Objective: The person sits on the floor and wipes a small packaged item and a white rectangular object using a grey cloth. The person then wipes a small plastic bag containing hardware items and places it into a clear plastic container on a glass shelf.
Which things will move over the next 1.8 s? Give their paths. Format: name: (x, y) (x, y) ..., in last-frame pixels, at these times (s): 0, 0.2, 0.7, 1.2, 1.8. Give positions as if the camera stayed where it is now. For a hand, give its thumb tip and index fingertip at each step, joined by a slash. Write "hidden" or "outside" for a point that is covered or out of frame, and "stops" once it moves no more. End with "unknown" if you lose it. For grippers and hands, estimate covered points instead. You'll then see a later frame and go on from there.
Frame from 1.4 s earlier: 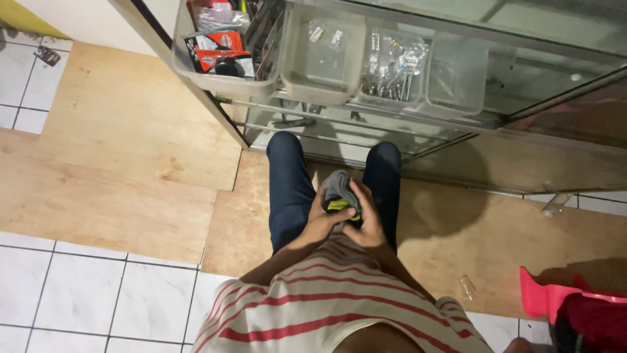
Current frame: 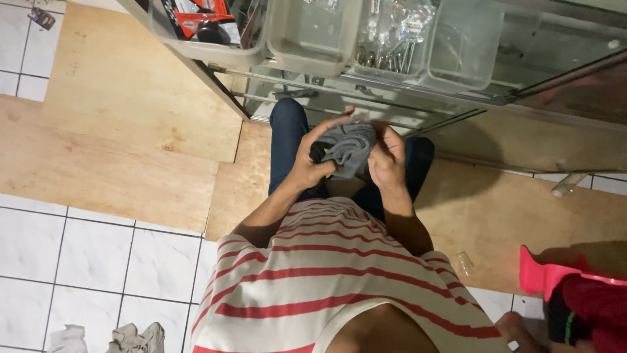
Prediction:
grey cloth: (345, 149) (348, 147) (336, 128) (378, 139) (333, 112)
small clear plastic bag of hardware: hidden (372, 112) (377, 117) (380, 119) (380, 131)
left hand: (336, 165)/(348, 117) (345, 160)/(338, 108) (349, 148)/(331, 106) (373, 168)/(377, 137) (349, 139)/(362, 117)
right hand: (370, 139)/(365, 128) (382, 131)/(380, 125) (392, 124)/(389, 121) (391, 142)/(387, 134) (394, 138)/(392, 124)

